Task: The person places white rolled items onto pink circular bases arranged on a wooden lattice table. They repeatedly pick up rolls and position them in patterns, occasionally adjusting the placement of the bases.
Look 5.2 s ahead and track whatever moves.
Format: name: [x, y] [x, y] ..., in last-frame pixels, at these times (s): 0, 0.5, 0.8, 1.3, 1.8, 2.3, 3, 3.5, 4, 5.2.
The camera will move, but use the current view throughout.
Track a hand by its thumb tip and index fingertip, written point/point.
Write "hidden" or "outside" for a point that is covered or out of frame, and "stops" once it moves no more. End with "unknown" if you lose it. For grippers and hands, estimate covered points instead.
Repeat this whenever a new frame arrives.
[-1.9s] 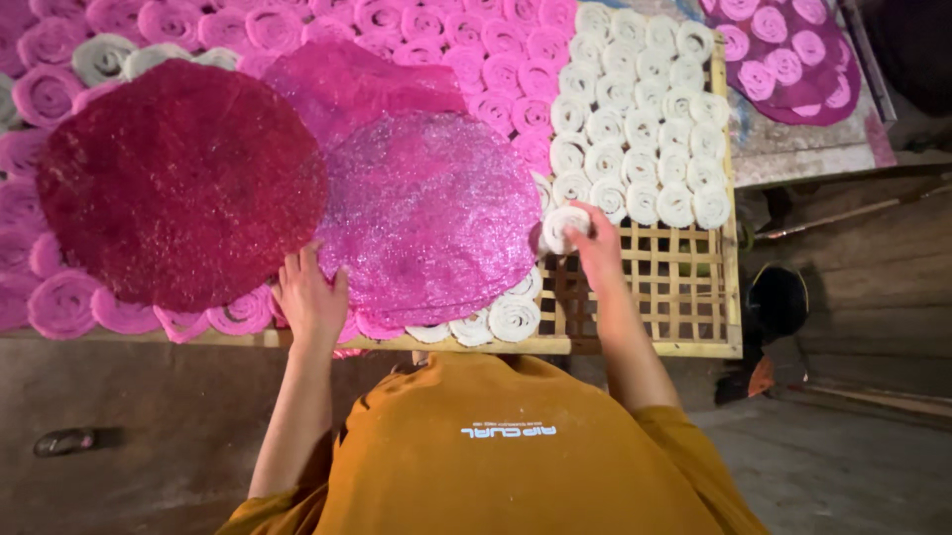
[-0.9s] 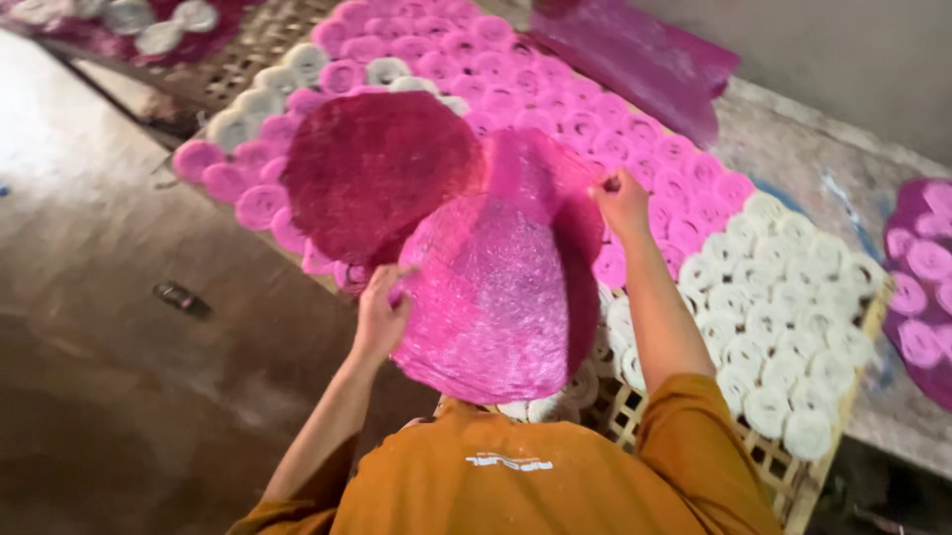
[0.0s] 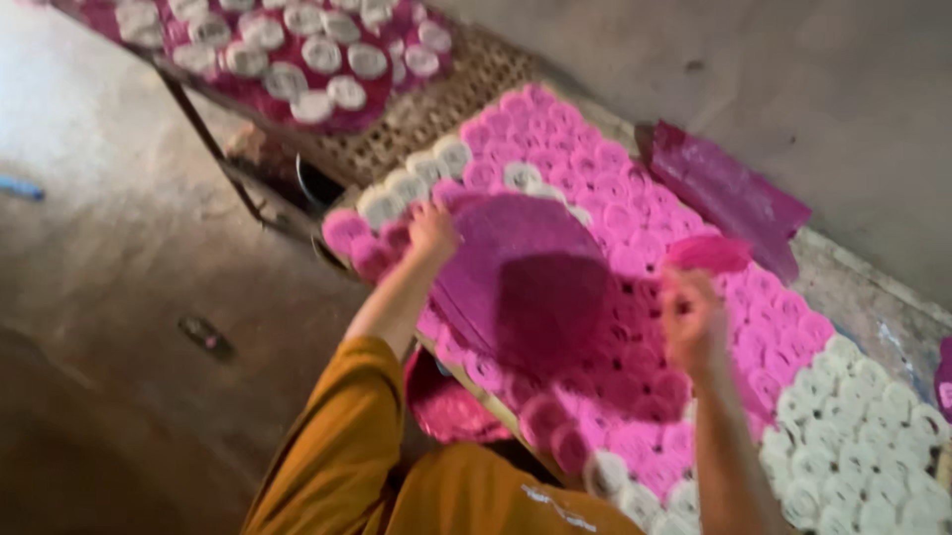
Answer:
shiny purple-pink round sheet: [518, 279] [530, 279] [536, 272] [534, 296] [612, 245] [555, 105] [558, 128] stops
bright pink round sheet: [705, 256] [438, 209] [418, 182] hidden hidden hidden hidden hidden hidden hidden
glossy crimson round sheet: hidden [285, 47] [285, 47] [285, 47] [285, 47] [285, 47] [222, 6] [215, 2] outside outside
white spiral roll: hidden [322, 11] [322, 11] [322, 11] [322, 11] [322, 11] outside outside outside outside
white spiral roll: hidden [351, 46] [351, 46] [351, 46] [351, 46] [351, 46] [276, 1] [275, 3] outside outside
white spiral roll: hidden [239, 14] [239, 14] [239, 14] [239, 14] [239, 14] outside outside outside outside
white spiral roll: hidden [302, 37] [302, 37] [302, 37] [302, 37] [302, 37] outside outside outside outside
white spiral roll: hidden [331, 80] [331, 80] [331, 80] [331, 80] [331, 80] [253, 30] [254, 25] outside outside
white spiral roll: hidden [223, 42] [223, 42] [223, 42] [223, 42] [223, 42] [150, 6] [149, 7] outside outside
white spiral roll: hidden [265, 66] [265, 66] [265, 66] [265, 66] [265, 66] [192, 23] [187, 18] outside outside
white spiral roll: hidden [295, 93] [295, 93] [295, 93] [295, 93] [295, 93] [219, 43] [218, 33] outside outside
left hand: [458, 240]/[435, 199] [444, 223]/[460, 226] [380, 230]/[390, 219] [334, 133]/[345, 124] [203, 82]/[215, 77] [262, 42]/[262, 21] outside outside outside outside
right hand: [667, 287]/[661, 266] [439, 235]/[459, 206] [419, 220]/[451, 181] [418, 224]/[431, 209] [522, 180]/[522, 193] [426, 58]/[432, 42] [323, 50]/[326, 49] [308, 57]/[327, 46] [296, 41]/[306, 36] outside

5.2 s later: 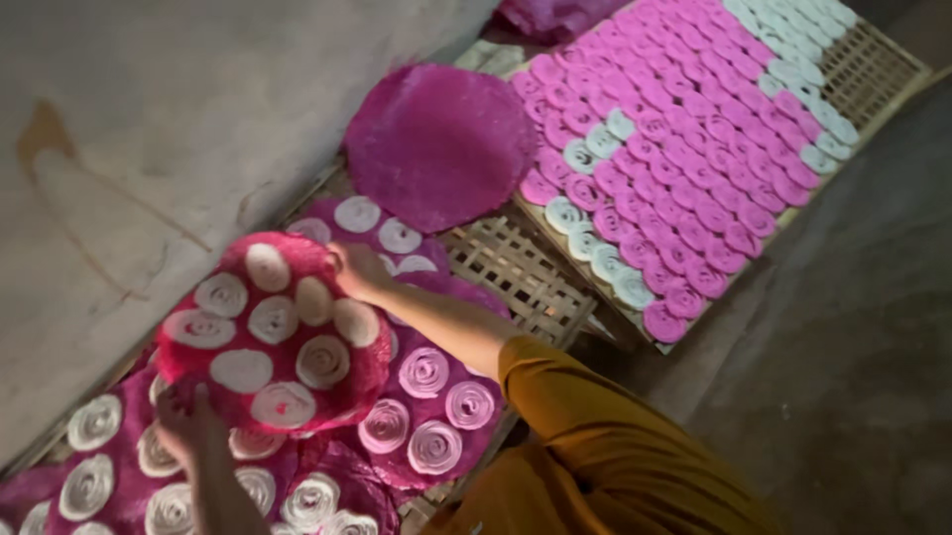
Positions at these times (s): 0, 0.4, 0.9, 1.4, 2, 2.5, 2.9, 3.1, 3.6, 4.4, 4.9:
glossy crimson round sheet: [275, 333] [533, 280] [908, 179] outside outside stops
white spiral roll: [198, 328] [465, 223] [862, 116] [907, 16] outside stops
white spiral roll: [222, 294] [494, 206] [887, 114] [925, 20] outside stops
white spiral roll: [266, 266] [474, 216] [813, 160] [837, 84] [826, 43] [791, 56] [886, 74] [876, 104] [889, 90] [869, 107] [854, 120]
white spiral roll: [241, 370] [506, 278] [888, 159] [935, 48] outside stops
white spiral roll: [272, 318] [543, 252] [925, 152] outside outside stops
white spiral roll: [312, 300] [545, 266] [882, 195] [929, 91] outside outside outside outside [930, 47] [890, 69] [873, 81]
white spiral roll: [283, 404] [514, 346] [885, 205] [937, 82] outside stops
white spiral roll: [323, 361] [597, 316] outside outside outside stops
white spiral roll: [355, 321] [641, 299] outside outside outside stops
left hand: [201, 383]/[181, 382] [358, 298]/[351, 285] [687, 193]/[674, 187] [740, 98]/[730, 92] [790, 82]/[786, 63] [792, 128]/[778, 119] [805, 119]/[788, 113] [814, 116]/[798, 110] stops
right hand: [324, 253]/[324, 250] [549, 231]/[546, 218] [876, 195]/[868, 191] [891, 111]/[877, 111] [866, 82]/[865, 67] [805, 41]/[790, 48] [899, 59]/[877, 59] [892, 87]/[877, 86] [899, 101]/[901, 87] [916, 82]/[919, 76] [886, 101]/[888, 88]

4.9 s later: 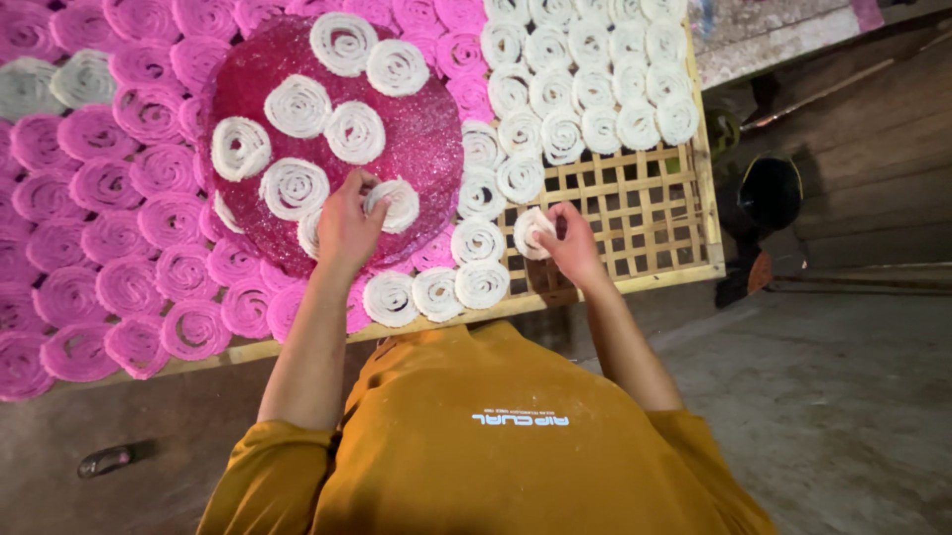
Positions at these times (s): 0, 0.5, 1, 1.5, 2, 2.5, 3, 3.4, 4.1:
white spiral roll: [397, 67] [397, 67] [397, 67] [397, 67] [397, 67] [397, 67] [397, 67] [397, 67] [454, 51]
white spiral roll: [534, 232] [522, 223] stops
white spiral roll: [354, 132] [354, 132] [354, 132] [354, 132] [354, 132] [354, 132] [354, 132] [401, 114] [639, 184]
white spiral roll: [391, 205] [387, 209] [483, 243] [505, 285] [524, 281] [524, 276] [543, 256] stops
white spiral roll: [312, 233] [312, 233] [312, 233] [312, 233] [312, 233] [342, 247] [569, 203] [586, 160] [585, 159]
left hand: [387, 201]/[374, 184] [386, 204]/[375, 187] [485, 252]/[479, 221] [311, 229]/[289, 197] [314, 233]/[291, 220] [339, 231]/[321, 210] [430, 168]/[432, 148] [366, 119]/[363, 94] [441, 87]/[428, 50]
right hand: [532, 234]/[545, 221] [529, 219]/[536, 206] [542, 222]/[506, 231] [509, 292]/[516, 268] [538, 281]/[538, 269] [531, 277]/[542, 253] [563, 209]/[562, 198] [571, 175]/[584, 150] [622, 200]/[624, 181]

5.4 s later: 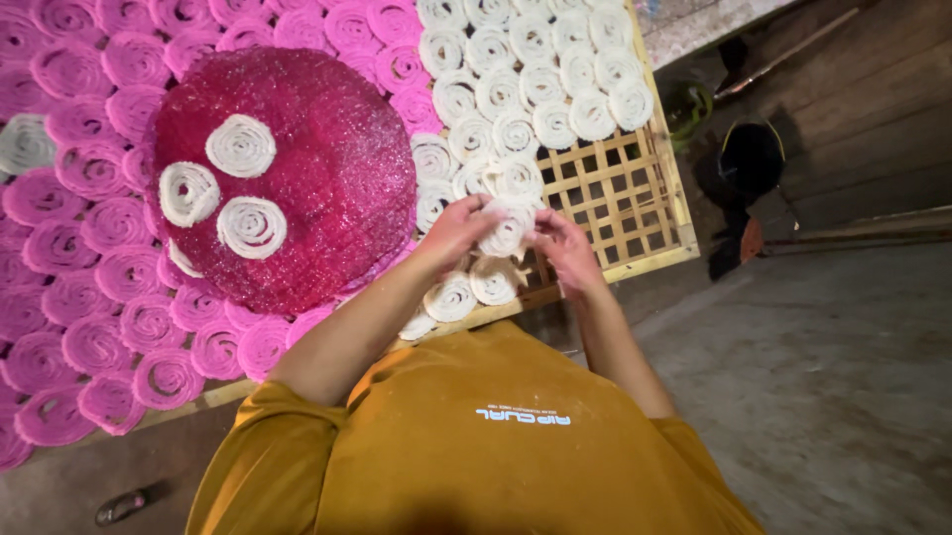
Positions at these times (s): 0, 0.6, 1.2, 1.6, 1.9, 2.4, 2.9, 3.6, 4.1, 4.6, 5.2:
white spiral roll: [503, 226] [481, 200] [309, 189] stops
white spiral roll: [506, 235] [488, 221] [495, 225] [489, 208] [486, 215] [482, 236] [475, 239] [398, 165] [398, 170] [395, 172] [408, 177]
left hand: [498, 217]/[504, 209] [489, 195]/[484, 178] [425, 229]/[426, 211] [480, 236]/[466, 224] [474, 236]/[463, 232] [476, 237]/[462, 216] [473, 245]/[471, 216] [384, 155]/[372, 129] [388, 179]/[388, 171] [384, 190]/[390, 187] [404, 171]/[391, 154]
right hand: [525, 235]/[523, 220] [487, 242]/[497, 228] [517, 226]/[521, 216] [482, 158]/[484, 149] [503, 217]/[501, 205] [508, 237]/[502, 219] [481, 246]/[485, 228] [419, 173]/[409, 143] [423, 169]/[420, 158] [421, 163]/[419, 151] [419, 173]/[430, 151]

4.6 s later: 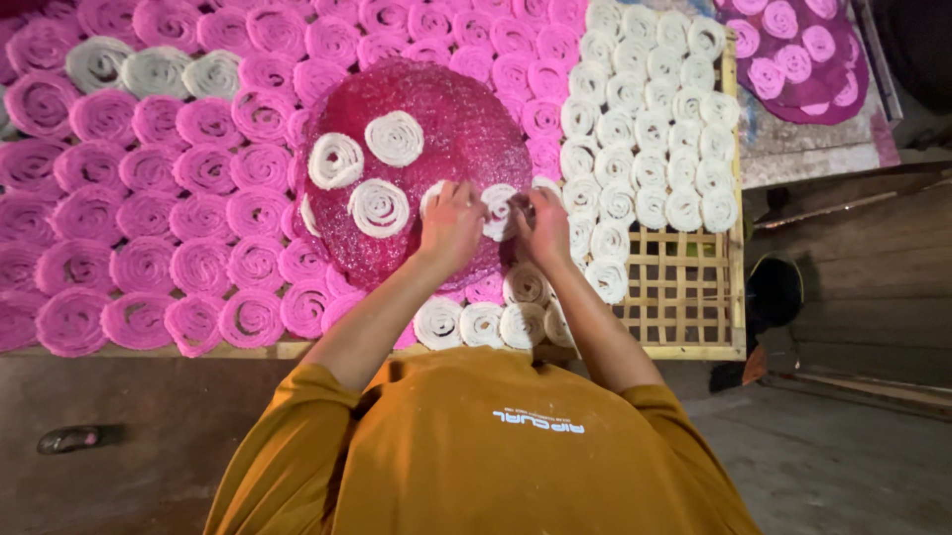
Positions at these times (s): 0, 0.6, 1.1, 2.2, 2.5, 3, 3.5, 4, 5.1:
white spiral roll: [500, 211] [502, 218] [505, 218] [590, 310] [601, 308] [597, 313] [600, 311] [600, 313] [631, 317]
left hand: [477, 221]/[483, 221] [496, 210]/[490, 191] [491, 219]/[487, 200] [568, 303]/[570, 288] [578, 296]/[580, 281] [567, 304]/[572, 296] [562, 334]/[564, 327] [566, 320]/[568, 313] [447, 200]/[444, 159]
right hand: [516, 208]/[518, 198] [505, 215]/[521, 199] [499, 224]/[506, 214] [584, 310]/[593, 296] [590, 310]/[603, 290] [584, 313]/[588, 309] [593, 320]/[598, 316] [593, 323]/[600, 318] [625, 307]/[627, 300]

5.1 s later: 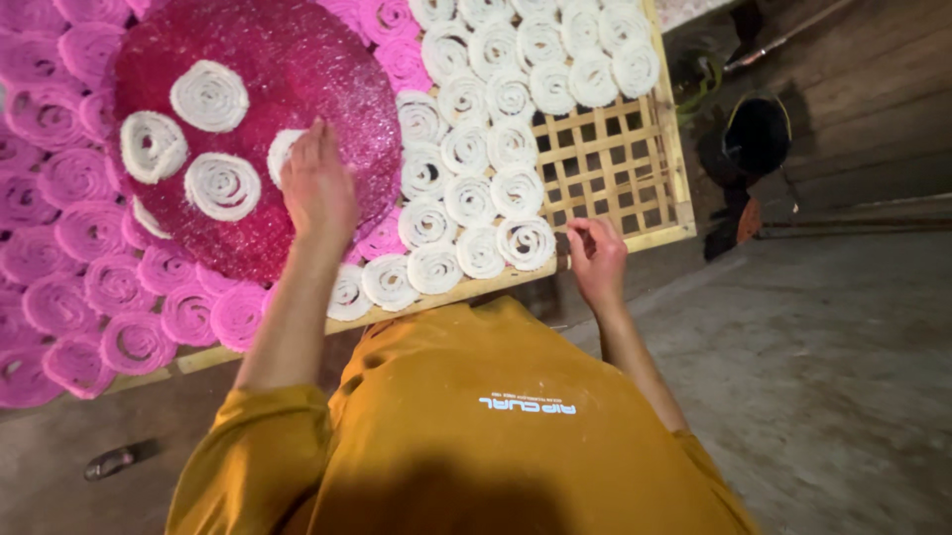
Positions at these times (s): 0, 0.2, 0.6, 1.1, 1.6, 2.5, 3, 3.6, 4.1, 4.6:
white spiral roll: [293, 158] [317, 166] [376, 182] [590, 154] [589, 139] [601, 138] stops
white spiral roll: [208, 97] [208, 97] [208, 97] [208, 97] [208, 97] [610, 145] [642, 138] stops
white spiral roll: [152, 146] [152, 146] [152, 146] [152, 146] [152, 146] [152, 146] [152, 146] [243, 113] [211, 117] [427, 137]
white spiral roll: [222, 186] [222, 186] [222, 186] [222, 186] [222, 186] [261, 162] [292, 158] [696, 128] [696, 124] [685, 125]
left hand: [347, 163]/[326, 119] [328, 158]/[329, 127] [371, 176]/[371, 151] [310, 107]/[274, 74] [264, 110]/[237, 94] [284, 180]/[271, 141] [298, 167]/[281, 155] [283, 136]/[226, 104] [203, 138]/[197, 135] [380, 138]/[388, 127]
right hand: [570, 231]/[570, 223] [574, 228]/[571, 222] [479, 231]/[463, 226] [588, 156]/[582, 140] [585, 146]/[595, 127] [617, 143]/[616, 131] [581, 162]/[582, 144] [699, 129]/[705, 108] [686, 127]/[704, 99] [558, 173]/[548, 159]

